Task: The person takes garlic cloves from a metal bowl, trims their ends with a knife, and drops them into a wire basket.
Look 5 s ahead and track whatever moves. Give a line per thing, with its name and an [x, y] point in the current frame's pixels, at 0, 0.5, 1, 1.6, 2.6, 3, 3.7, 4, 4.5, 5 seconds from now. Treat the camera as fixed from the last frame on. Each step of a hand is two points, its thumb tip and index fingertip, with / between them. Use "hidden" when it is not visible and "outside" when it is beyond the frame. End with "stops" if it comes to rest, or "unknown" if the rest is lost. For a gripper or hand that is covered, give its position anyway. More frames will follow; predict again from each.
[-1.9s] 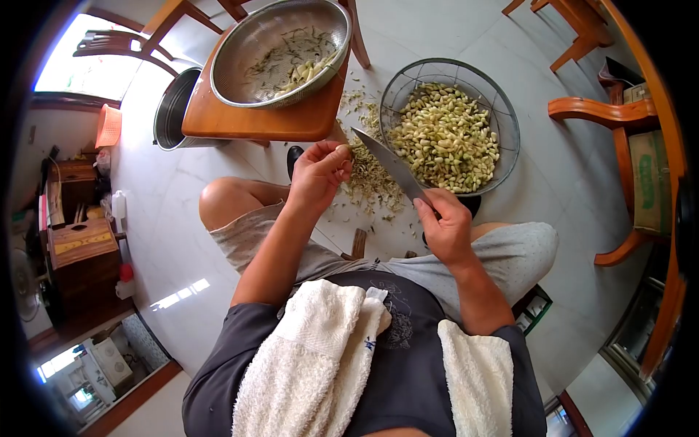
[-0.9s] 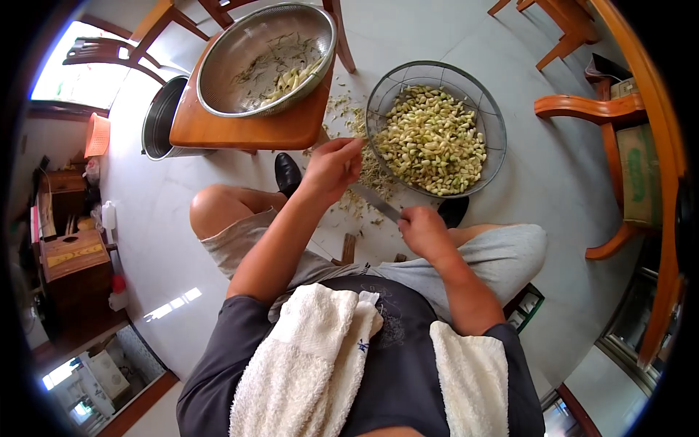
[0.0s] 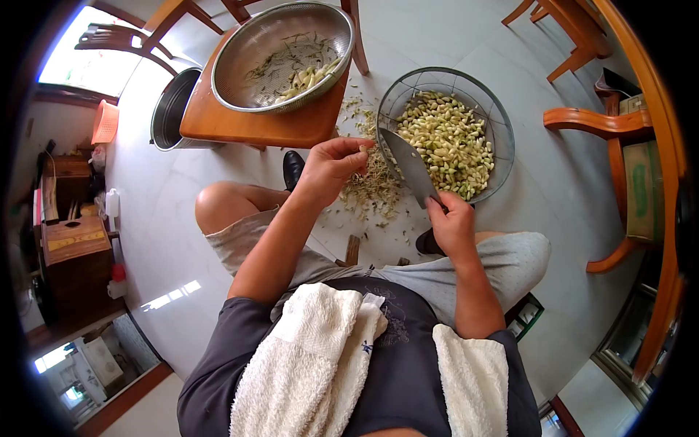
large kitchen knife: [414, 173] [391, 178] [390, 183] [388, 184] [399, 185] [400, 183] [396, 184] [395, 184] [389, 206] [387, 210]
garlic clove: [364, 149] [363, 165] [360, 169] [356, 169] [348, 164] [348, 163] [360, 162] [360, 162] [389, 139] hidden
left hand: [363, 154]/[369, 144] [367, 164]/[363, 163] [365, 169]/[362, 168] [363, 170]/[361, 169] [340, 161]/[348, 151] [345, 161]/[350, 159] [353, 160]/[349, 159] [351, 159]/[350, 159] [390, 141]/[388, 136] [314, 51]/[313, 52]
right hand: [430, 199]/[430, 197] [425, 211]/[424, 195] [425, 213]/[423, 197] [424, 214]/[421, 200] [421, 211]/[420, 204] [422, 210]/[422, 203] [419, 212]/[418, 202] [417, 214]/[415, 206] [410, 225]/[415, 227] [406, 225]/[412, 226]

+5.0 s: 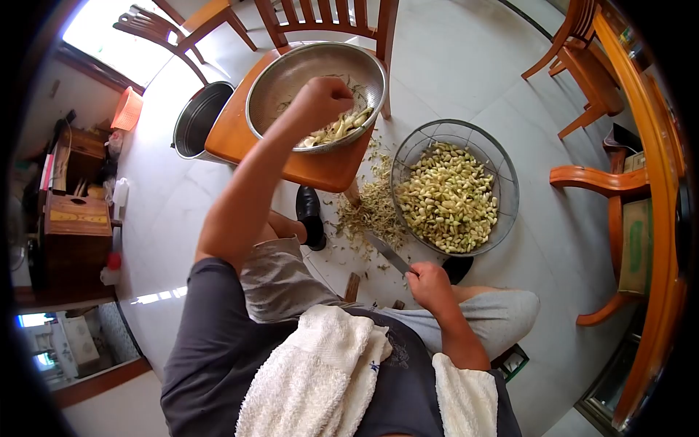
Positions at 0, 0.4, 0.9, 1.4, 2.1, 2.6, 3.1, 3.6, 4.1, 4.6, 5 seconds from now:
large kitchen knife: [393, 258] [385, 257] [394, 246] [383, 244] [388, 239] [397, 235] [404, 237] [403, 235] [403, 236] [398, 238] [389, 244]
garlic clove: hidden hidden [317, 93] [356, 209] [358, 225] [348, 230] [354, 214] [349, 210] [359, 211] [370, 215] [360, 225]
left hand: [351, 103]/[349, 102] [327, 116]/[327, 113] [310, 91]/[316, 88] [349, 207]/[356, 209] [352, 219]/[357, 222] [337, 221]/[354, 223] [346, 209]/[360, 201] [340, 206]/[349, 199] [351, 213]/[353, 203] [363, 214]/[362, 210] [360, 215]/[362, 214]
right hand: [408, 274]/[414, 276] [402, 276]/[406, 276] [412, 268]/[414, 268] [412, 275]/[411, 260] [415, 267]/[413, 254] [411, 262]/[411, 254] [416, 264]/[417, 254] [417, 265]/[416, 255] [417, 267]/[420, 257] [415, 268]/[416, 257] [413, 270]/[413, 257]

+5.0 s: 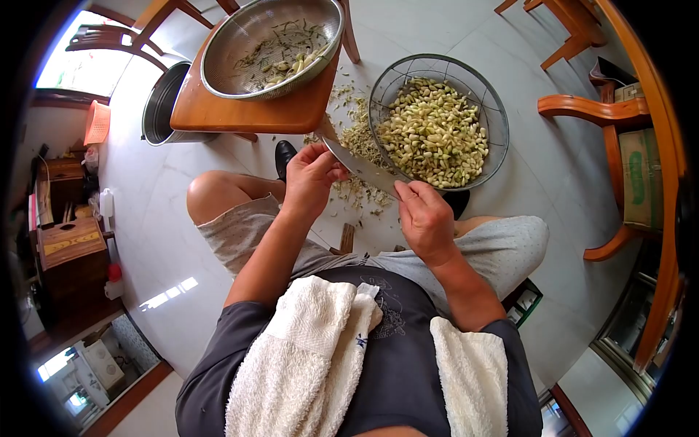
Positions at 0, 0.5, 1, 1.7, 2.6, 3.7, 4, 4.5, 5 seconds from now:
large kitchen knife: [370, 174] [375, 175] [383, 193] [367, 202] [399, 156] [368, 176] [363, 178] [371, 166] [382, 159]
garlic clove: hidden hidden hidden hidden [330, 136] [348, 155] [339, 159] [324, 166] [327, 147]
left hand: [333, 148]/[335, 148] [330, 154]/[332, 153] [404, 134]/[404, 118] [276, 68]/[281, 60] [322, 134]/[337, 128] [343, 162]/[349, 159] [336, 165]/[340, 162] [317, 161]/[331, 151] [321, 149]/[319, 139]
right hand: [403, 200]/[399, 184] [401, 200]/[397, 191] [404, 210]/[407, 210] [391, 216]/[391, 212] [418, 188]/[419, 175] [407, 201]/[401, 183] [401, 199]/[395, 182] [396, 190]/[395, 181] [406, 192]/[404, 181]

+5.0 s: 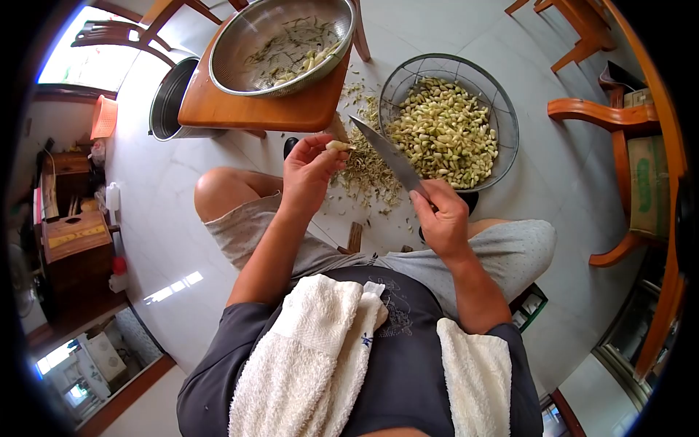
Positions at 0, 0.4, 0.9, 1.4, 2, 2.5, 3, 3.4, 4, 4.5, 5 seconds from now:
large kitchen knife: [394, 161] [385, 169] [396, 178] [392, 194] [400, 186] [385, 187] [385, 186] [416, 147] [386, 166] stops
garlic clove: [339, 146] [348, 150] [339, 141] [418, 110] hidden hidden hidden hidden hidden hidden hidden
garlic clove: hidden hidden hidden hidden hidden hidden hidden [287, 56] hidden hidden [353, 158]
left hand: [332, 149]/[330, 138] [348, 153]/[344, 145] [331, 139]/[337, 135] [413, 104]/[420, 112] [461, 99]/[462, 113] [309, 48]/[295, 55] [297, 42]/[293, 44] [273, 54]/[285, 53] [352, 143]/[359, 145] [348, 149]/[353, 149] [346, 155]/[350, 157]
right hand: [417, 195]/[416, 183] [409, 197]/[408, 185] [414, 200]/[415, 196] [408, 210]/[411, 209] [414, 204]/[416, 204] [404, 206]/[408, 206] [407, 207]/[410, 208] [433, 185]/[433, 178] [422, 202]/[419, 180] [418, 202]/[415, 182] [417, 196]/[414, 180]

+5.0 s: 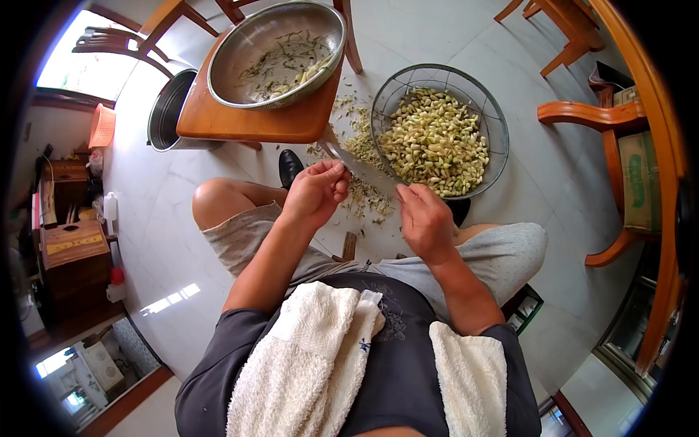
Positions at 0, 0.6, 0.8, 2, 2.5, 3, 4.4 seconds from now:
large kitchen knife: [371, 175] [381, 170] [382, 170] [377, 175] [420, 155] [388, 165] [374, 197]
garlic clove: [344, 167] [332, 157] [338, 156] [334, 153] [379, 129] [354, 144] hidden
left hand: [336, 165]/[341, 166] [324, 159]/[335, 145] [330, 161]/[341, 147] [332, 155]/[329, 148] [376, 127]/[373, 125] [354, 145]/[351, 141] [267, 85]/[261, 84]
right hand: [406, 202]/[402, 187] [403, 199]/[401, 189] [404, 200]/[402, 190] [400, 203]/[400, 194] [435, 187]/[435, 179] [413, 193]/[411, 183] [397, 214]/[400, 215]

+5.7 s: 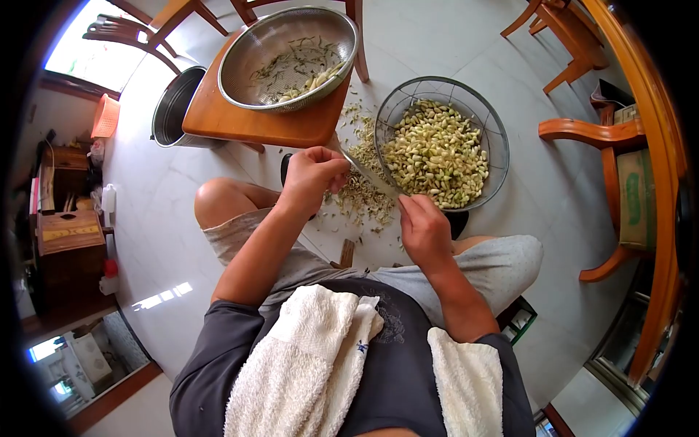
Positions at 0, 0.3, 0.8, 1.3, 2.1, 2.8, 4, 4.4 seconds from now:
large kitchen knife: [377, 180] [385, 184] [384, 177] [372, 184] [387, 206] [370, 212] [394, 185] [379, 177]
garlic clove: [345, 162] [339, 158] [340, 159] [342, 167] [423, 139] hidden hidden hidden
garlic clove: hidden hidden hidden hidden hidden hidden [293, 107] [345, 162]
left hand: [345, 161]/[342, 163] [332, 159]/[337, 157] [334, 160]/[335, 157] [342, 163]/[339, 163] [426, 143]/[429, 140] [306, 85]/[303, 88] [278, 112]/[296, 98] [348, 164]/[342, 165]
right hand: [406, 210]/[402, 198] [406, 210]/[405, 203] [406, 209]/[405, 198] [405, 214]/[401, 199] [404, 224]/[410, 225] [391, 228]/[393, 227] [412, 210]/[414, 206] [408, 207]/[406, 194]

